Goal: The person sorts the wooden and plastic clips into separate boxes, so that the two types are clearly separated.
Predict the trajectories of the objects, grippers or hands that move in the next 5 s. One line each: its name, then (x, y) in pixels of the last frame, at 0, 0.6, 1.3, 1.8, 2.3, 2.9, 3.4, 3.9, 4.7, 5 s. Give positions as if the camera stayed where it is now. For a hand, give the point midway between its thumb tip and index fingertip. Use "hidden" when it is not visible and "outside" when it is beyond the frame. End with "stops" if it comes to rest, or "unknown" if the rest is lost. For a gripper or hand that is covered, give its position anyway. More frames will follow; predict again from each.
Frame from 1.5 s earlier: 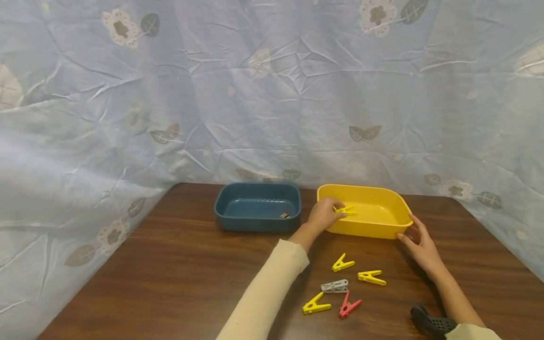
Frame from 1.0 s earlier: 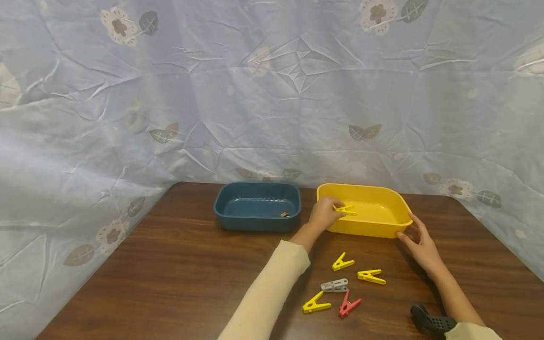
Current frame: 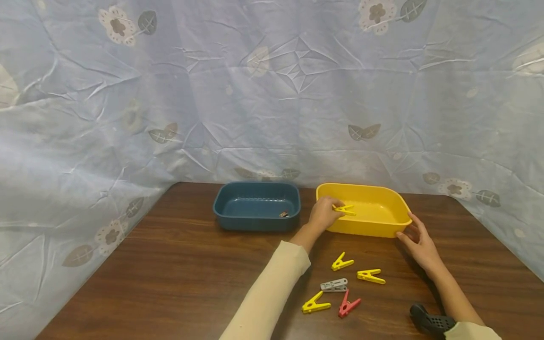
gray plastic clip: (334, 285) (334, 285) (334, 285) (334, 285) (334, 285) (335, 281) (331, 278) (331, 277) (334, 277) (334, 273)
left hand: (343, 209) (343, 208) (344, 202) (356, 233) (343, 270) (332, 277) (328, 277) (327, 277) (329, 275) (330, 272)

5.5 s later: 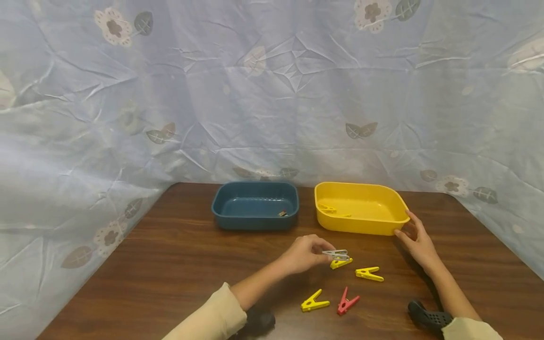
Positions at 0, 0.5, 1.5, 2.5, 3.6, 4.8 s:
gray plastic clip: (336, 254) (339, 240) (343, 214) (335, 205) (335, 206) (327, 207)
left hand: (332, 255) (335, 241) (340, 214) (334, 205) stops

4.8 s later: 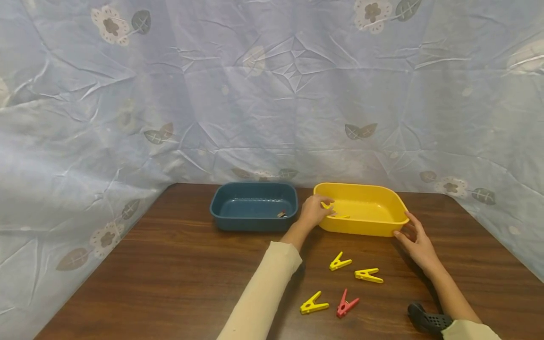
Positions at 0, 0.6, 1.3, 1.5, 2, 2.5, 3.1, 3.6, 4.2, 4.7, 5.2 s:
yellow plastic clip: (313, 304) (313, 304) (313, 304) (313, 304) (315, 301) (315, 298) (315, 290) (318, 291) (319, 287) (324, 282) (327, 263)
left hand: (332, 206) (330, 204) (336, 268) (331, 284) (324, 295) (320, 300) (315, 291) (316, 291) (315, 289) (319, 282) (324, 265)

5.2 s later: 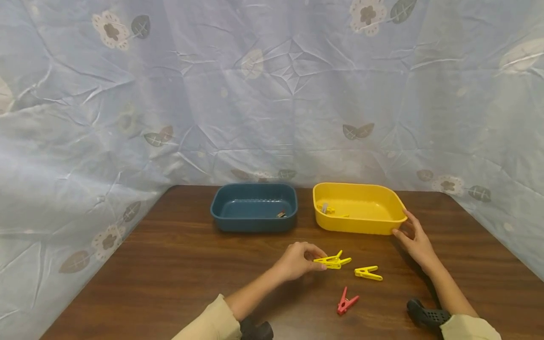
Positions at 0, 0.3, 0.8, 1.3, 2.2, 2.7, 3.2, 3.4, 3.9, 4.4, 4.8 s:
yellow plastic clip: (327, 262) (333, 249) (332, 231) (334, 220) (335, 205) stops
left hand: (324, 263) (330, 250) (330, 232) (331, 221) (335, 205) stops

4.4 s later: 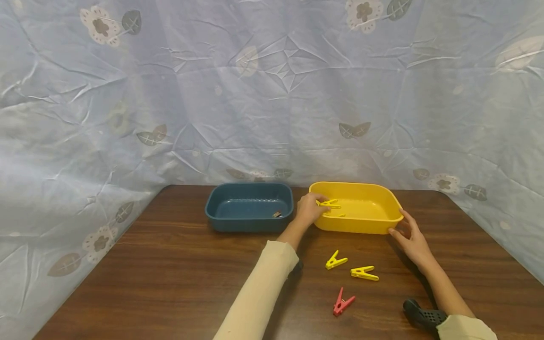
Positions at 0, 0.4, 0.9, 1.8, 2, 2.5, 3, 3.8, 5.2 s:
left hand: (328, 203) (328, 203) (328, 203) (328, 204) (329, 203) (337, 212) (337, 243) (329, 256) (328, 252)

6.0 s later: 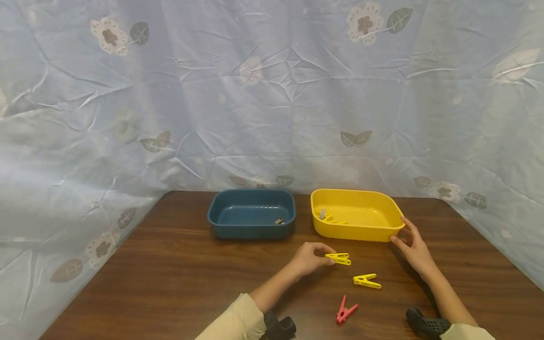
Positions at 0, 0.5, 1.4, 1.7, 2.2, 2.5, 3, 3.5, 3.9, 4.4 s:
yellow plastic clip: (338, 258) (345, 251) (345, 229) (344, 218) (339, 213) (336, 214) (336, 214) (336, 214) hidden hidden
left hand: (333, 257) (341, 250) (342, 227) (341, 217) (336, 213) (334, 213) (333, 213) (334, 213) (334, 211) (348, 230)

